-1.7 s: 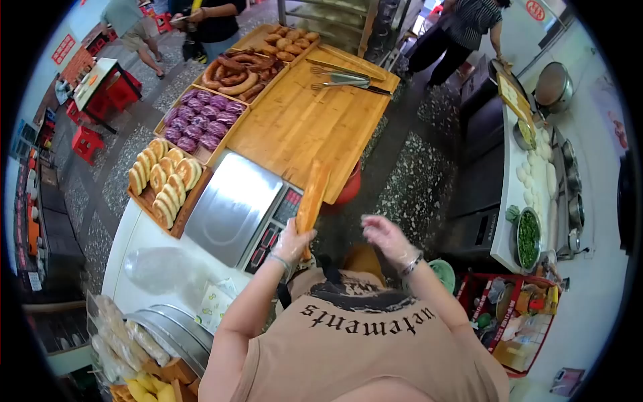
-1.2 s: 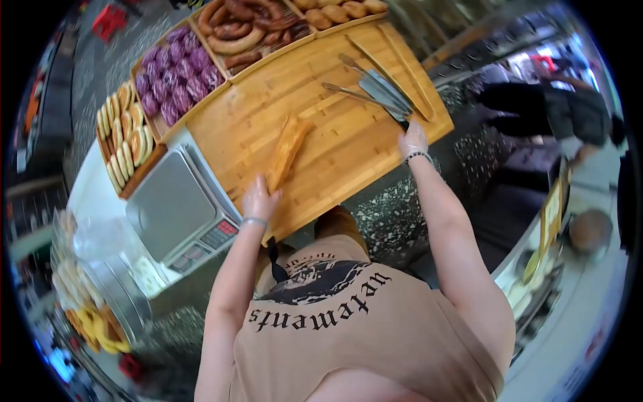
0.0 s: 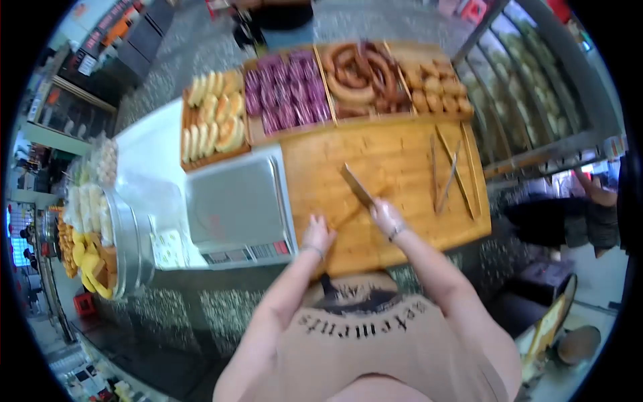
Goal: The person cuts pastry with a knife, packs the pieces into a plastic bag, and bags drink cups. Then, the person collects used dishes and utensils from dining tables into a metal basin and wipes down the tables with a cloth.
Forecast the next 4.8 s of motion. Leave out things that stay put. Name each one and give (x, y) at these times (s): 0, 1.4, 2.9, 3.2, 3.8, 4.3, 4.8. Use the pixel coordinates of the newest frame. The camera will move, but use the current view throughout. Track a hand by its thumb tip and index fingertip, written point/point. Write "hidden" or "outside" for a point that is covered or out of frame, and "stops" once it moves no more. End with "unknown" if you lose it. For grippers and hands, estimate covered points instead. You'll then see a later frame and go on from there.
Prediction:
long golden fried pastry: (349, 213) (361, 196) (349, 199) (349, 199) (357, 193) (350, 195) (350, 195)
black-handled cleaver: (359, 188) (380, 169) (349, 211) (348, 217) (395, 188) (409, 186) (412, 181)
clear plastic food bag: (141, 196) (141, 196) (141, 196) (141, 196) (141, 196) (137, 178) (194, 170)
left hand: (333, 233)/(321, 218) (358, 211)/(350, 189) (337, 234)/(325, 222) (340, 230)/(326, 215) (336, 201)/(330, 198) (129, 183)/(110, 185) (212, 200)/(210, 195)
right hand: (372, 208)/(374, 209) (392, 194)/(390, 183) (365, 229)/(363, 222) (367, 234)/(364, 228) (395, 206)/(398, 202) (413, 198)/(427, 187) (370, 185)/(374, 180)

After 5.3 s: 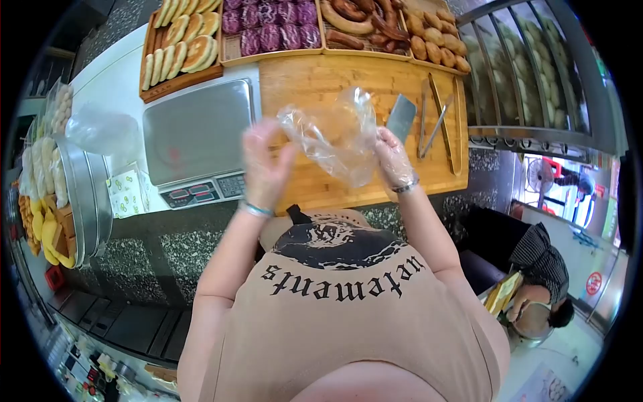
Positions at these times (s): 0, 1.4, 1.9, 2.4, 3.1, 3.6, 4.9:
long golden fried pastry: (333, 127) (333, 127) (333, 127) (333, 127) (320, 129) (325, 164) (325, 155)
clear plastic food bag: (332, 136) (331, 186) (332, 187) (326, 180) (320, 181) (323, 171) (310, 156)
left hand: (291, 148)/(281, 126) (300, 199)/(305, 188) (307, 184)/(302, 185) (302, 176)/(304, 174) (295, 189)/(299, 190) (301, 170)/(303, 170) (280, 166)/(283, 164)
right hand: (370, 138)/(366, 137) (385, 164)/(370, 155) (361, 108)/(367, 94) (331, 181)/(327, 164) (320, 138)/(341, 102) (339, 154)/(334, 131) (343, 164)/(340, 143)

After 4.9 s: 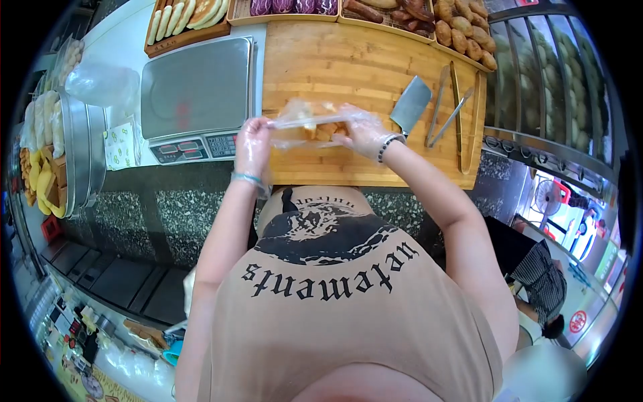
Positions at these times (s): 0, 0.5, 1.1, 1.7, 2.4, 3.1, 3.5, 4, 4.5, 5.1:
long golden fried pastry: (321, 125) (321, 117) (339, 201) hidden hidden (114, 118) (122, 127) (131, 119) (137, 113) (139, 106)
clear plastic food bag: (309, 125) (320, 112) (334, 156) (288, 122) (273, 146) (135, 99) (141, 111) (180, 123) (154, 94) (113, 128)
left hand: (268, 128)/(271, 127) (256, 98)/(258, 100) (254, 91)/(256, 85) (310, 178)/(305, 177) (226, 191)/(238, 195) (101, 144)/(106, 137) (111, 127)/(119, 120) (137, 152)/(139, 146) (156, 246)/(149, 238) (162, 253)/(157, 251)
right hand: (339, 136)/(339, 114) (399, 147)/(401, 144) (409, 153)/(367, 89) (301, 118)/(299, 126) (250, 168)/(259, 159) (119, 108)/(129, 109) (115, 118)/(120, 110) (157, 132)/(155, 129) (133, 104)/(125, 96) (74, 157)/(71, 129)

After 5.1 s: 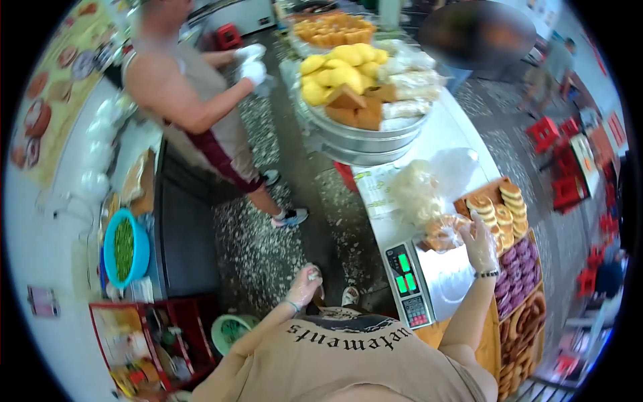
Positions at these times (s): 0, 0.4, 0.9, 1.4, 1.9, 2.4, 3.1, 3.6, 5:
clear plastic food bag: (444, 231) (421, 237) (421, 237) hidden hidden hidden hidden hidden hidden
left hand: (318, 281)/(310, 268) (270, 278)/(263, 267) (194, 253)/(197, 250) (197, 188)/(201, 187) (191, 143)/(196, 145) (201, 83)/(203, 85) (170, 49)/(166, 49) (170, 50)/(169, 51) (170, 49)/(172, 52)
right hand: (462, 231)/(474, 215) (390, 228)/(403, 210) (181, 247)/(187, 235) (165, 201)/(168, 195) (171, 122)/(175, 121) (201, 60)/(203, 61) (198, 35)/(198, 36) (174, 51)/(172, 53) (149, 69)/(148, 71)

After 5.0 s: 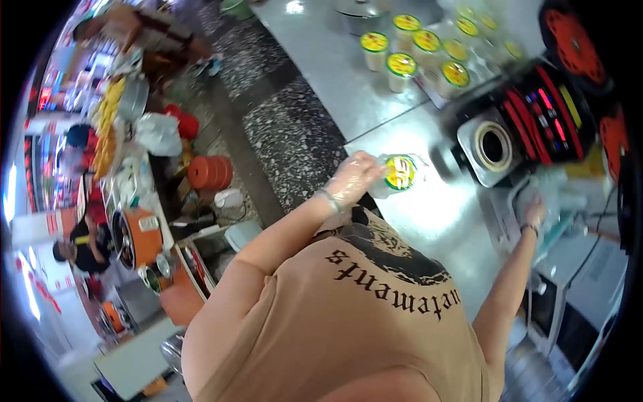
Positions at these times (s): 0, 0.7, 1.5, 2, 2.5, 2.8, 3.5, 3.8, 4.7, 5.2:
sealed drink cup in a clear bag: (399, 173) (399, 171) (392, 176) (389, 178) (396, 177) (394, 174) (391, 169) (388, 152) (495, 66) (495, 55)
left hand: (382, 174)/(373, 169) (374, 167)/(376, 175) (376, 167)/(379, 158) (377, 171)/(384, 159) (383, 159)/(383, 161) (379, 163)/(388, 159) (410, 199)/(410, 195) (408, 190)/(406, 182) (344, 44)/(354, 28) (380, 19)/(388, 1)
right hand: (533, 196)/(536, 194) (558, 208)/(560, 206) (387, 165)/(386, 163) (383, 172)/(392, 158) (416, 187)/(425, 178) (410, 181)/(412, 183) (383, 200)/(412, 165) (388, 157)/(407, 128) (480, 50)/(502, 48) (480, 43)/(506, 44)

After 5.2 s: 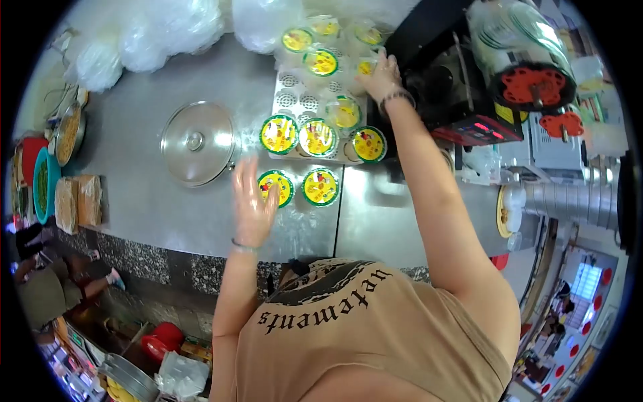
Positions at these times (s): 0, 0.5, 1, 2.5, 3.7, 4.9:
sealed drink cup with yellow lid: (278, 134) (282, 132) (263, 185) (363, 232) stops
sealed drink cup with yellow lid: (318, 137) (307, 137) (304, 139) (383, 212) (388, 215) (388, 215)
small clear plastic cup bag: hidden hidden hidden hidden (587, 74) (432, 334)
left hand: (277, 187)/(261, 156) (294, 150)/(295, 113) (280, 204)/(262, 168) (371, 244)/(374, 218) (464, 237)/(463, 219) (438, 340)/(430, 334)
right hand: (358, 80)/(381, 54) (322, 157)/(322, 120) (321, 161)/(318, 127) (386, 234)/(389, 207) (584, 82)/(585, 80) (436, 329)/(434, 330)

